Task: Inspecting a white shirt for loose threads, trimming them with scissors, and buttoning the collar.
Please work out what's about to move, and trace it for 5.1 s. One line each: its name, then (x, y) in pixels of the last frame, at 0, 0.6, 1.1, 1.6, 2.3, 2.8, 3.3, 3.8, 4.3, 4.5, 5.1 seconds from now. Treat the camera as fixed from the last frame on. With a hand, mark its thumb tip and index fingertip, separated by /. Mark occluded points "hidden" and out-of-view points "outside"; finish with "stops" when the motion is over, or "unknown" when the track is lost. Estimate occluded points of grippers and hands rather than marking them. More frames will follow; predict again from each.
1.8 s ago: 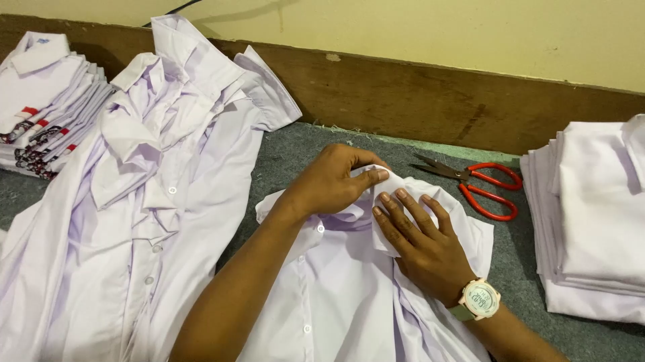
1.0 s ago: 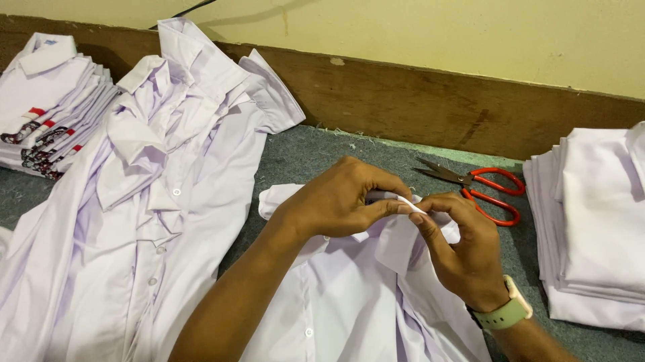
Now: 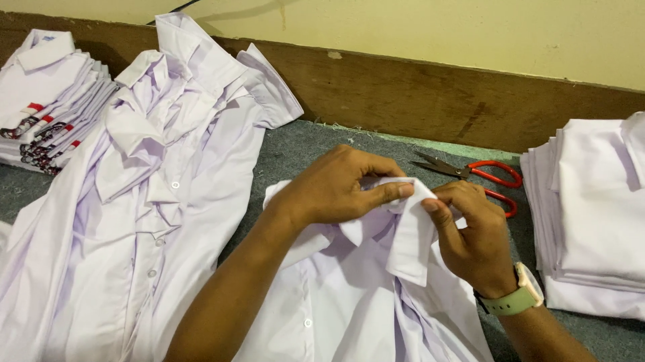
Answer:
white collared shirt: (363, 280) (361, 281) (356, 283) (360, 278) (371, 276) (377, 266) (377, 265) (377, 264) (384, 262) (370, 263) (372, 277)
left hand: (400, 191)/(400, 196) (332, 200)/(334, 191) (324, 197)/(325, 175) (328, 195)/(333, 189) (322, 188)/(321, 183) (301, 169)/(292, 160) (289, 192)/(291, 187) (284, 178)/(280, 159) (257, 149)/(261, 148) (271, 152)/(272, 147) (382, 231)/(378, 219)
right hand: (428, 199)/(429, 215) (458, 170)/(446, 166) (378, 213)/(376, 185) (360, 192)/(364, 187) (376, 192)/(374, 188) (445, 169)/(442, 168) (464, 143)/(480, 142) (476, 159)/(479, 151) (470, 142)/(480, 135) (437, 179)/(441, 174) (417, 231)/(415, 229)

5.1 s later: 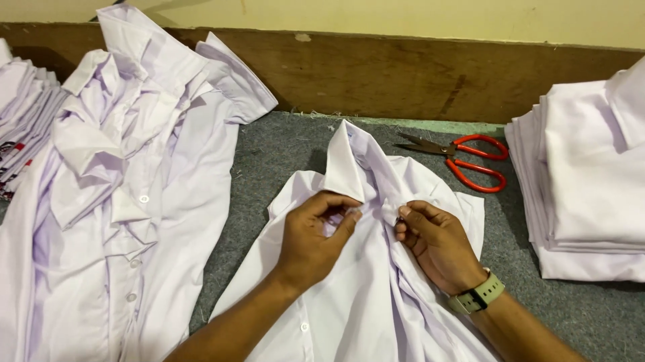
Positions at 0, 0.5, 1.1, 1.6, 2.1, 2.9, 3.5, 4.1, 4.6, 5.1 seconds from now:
white collared shirt: (361, 266) (359, 261) (356, 259) (356, 259) (352, 260) (351, 257) stops
left hand: (365, 218)/(360, 206) (361, 231)/(372, 221) (361, 233)/(368, 221) (360, 234)/(365, 225) (358, 238)/(367, 223) (356, 227)/(358, 220) (361, 231)/(364, 221) (357, 231)/(363, 222) (352, 237)/(361, 224) (371, 249)/(365, 229)
right hand: (404, 211)/(402, 209) (376, 241)/(364, 237) (376, 237)/(371, 234) (372, 243)/(373, 239) (371, 244)/(372, 233) (375, 242)/(379, 224) (379, 237)/(379, 224) (375, 239)/(377, 222) (377, 242)/(375, 233) (374, 246)/(388, 240)

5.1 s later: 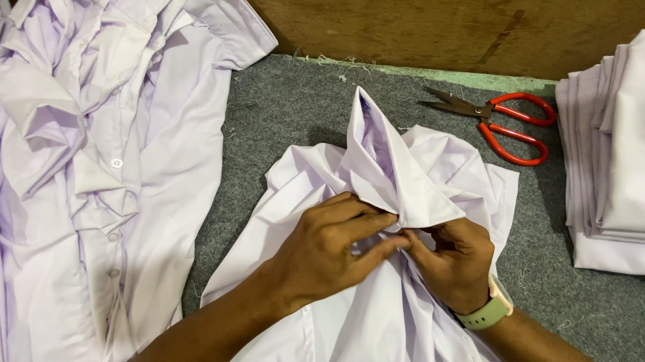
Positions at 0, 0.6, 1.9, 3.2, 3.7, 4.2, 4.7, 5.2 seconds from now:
white collared shirt: (367, 251) (369, 253) (368, 254) (385, 264) (379, 257) (380, 257) (381, 261) (373, 257)
left hand: (400, 246)/(395, 220) (384, 226)/(394, 216) (388, 221)/(394, 220) (370, 236)/(380, 228) (378, 236)/(385, 225) (391, 233)/(393, 217) (384, 232)/(395, 221) (382, 234)/(385, 223)
right hand: (399, 234)/(417, 228) (394, 237)/(402, 205) (397, 232)/(403, 206) (399, 248)/(414, 223) (408, 249)/(409, 216) (404, 233)/(394, 211) (404, 232)/(391, 211) (410, 242)/(391, 199)

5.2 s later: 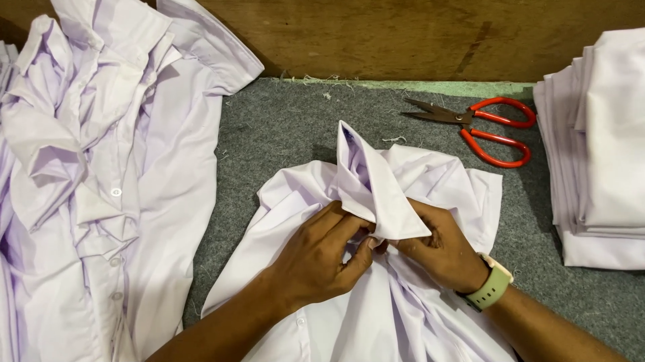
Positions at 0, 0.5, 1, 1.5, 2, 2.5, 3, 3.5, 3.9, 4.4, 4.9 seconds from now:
left hand: (369, 243)/(371, 232) (366, 241)/(378, 231) (366, 237)/(373, 232) (365, 240)/(366, 239) (370, 245)/(370, 236) (383, 252)/(371, 235) (371, 236)/(370, 237) (370, 233)/(375, 238) (373, 234)/(376, 241) (381, 240)/(370, 238) (374, 235)/(372, 240)
right hand: (399, 249)/(379, 208) (387, 245)/(374, 216) (393, 250)/(385, 216) (389, 247)/(380, 217) (384, 251)/(380, 218) (384, 253)/(382, 217) (380, 253)/(380, 221) (375, 251)/(374, 223) (375, 254)/(374, 228) (384, 249)/(386, 227) (382, 247)/(394, 240)

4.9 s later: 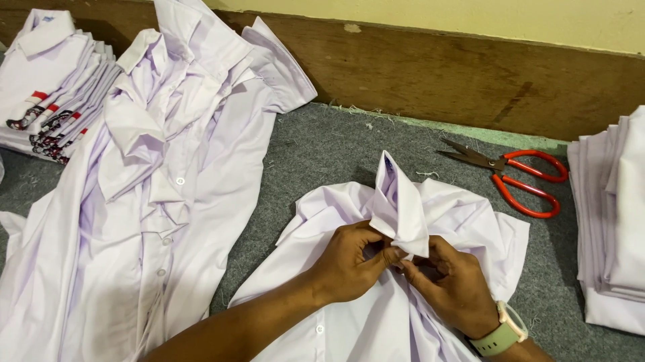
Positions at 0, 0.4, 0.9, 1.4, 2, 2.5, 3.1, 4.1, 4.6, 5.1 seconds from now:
white collared shirt: (383, 284) (385, 288) (387, 290) (388, 294) (394, 297) (395, 299) (389, 293) (404, 299) (402, 298) (393, 297)
left hand: (400, 255)/(397, 260) (397, 248)/(399, 255) (396, 249)/(399, 258) (394, 254)/(396, 256) (400, 247)/(398, 247) (401, 253)/(403, 250) (383, 256)/(393, 232) (386, 271)/(391, 264) (388, 270)/(389, 264) (384, 277)/(385, 273)
right hand: (403, 270)/(416, 265) (400, 268)/(405, 253) (402, 271)/(404, 253) (410, 263)/(402, 244) (411, 258)/(413, 258) (420, 254)/(413, 263) (412, 276)/(407, 261) (419, 295)/(402, 269) (407, 278)/(407, 264) (405, 288)/(407, 279)

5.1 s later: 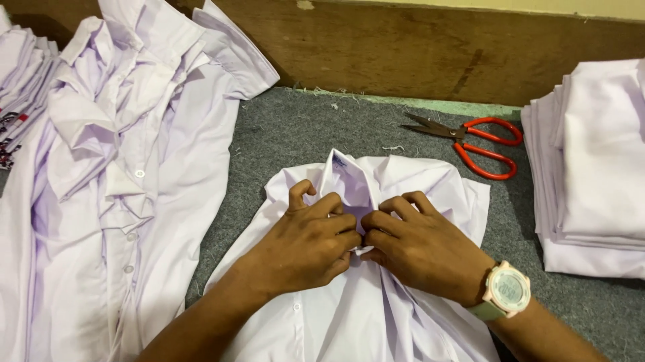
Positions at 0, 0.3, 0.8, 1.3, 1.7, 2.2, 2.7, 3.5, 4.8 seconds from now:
white collared shirt: (359, 266) (356, 268) (353, 267) (348, 265) (346, 263) (343, 262) (340, 262) (340, 265) (333, 272)
left hand: (349, 248)/(350, 245) (349, 243)/(348, 236) (337, 245)/(337, 221) (334, 237)/(333, 233) (330, 198)/(296, 146) (331, 210)/(339, 180) (307, 211)/(331, 189) (314, 213)/(341, 200) (304, 215)/(307, 204)
right hand: (370, 257)/(371, 248) (364, 257)/(371, 242) (367, 253)/(371, 243) (350, 253)/(355, 241) (347, 259)/(358, 244) (372, 230)/(382, 180) (402, 211)/(385, 187) (388, 207)/(379, 179) (376, 221)/(383, 195)

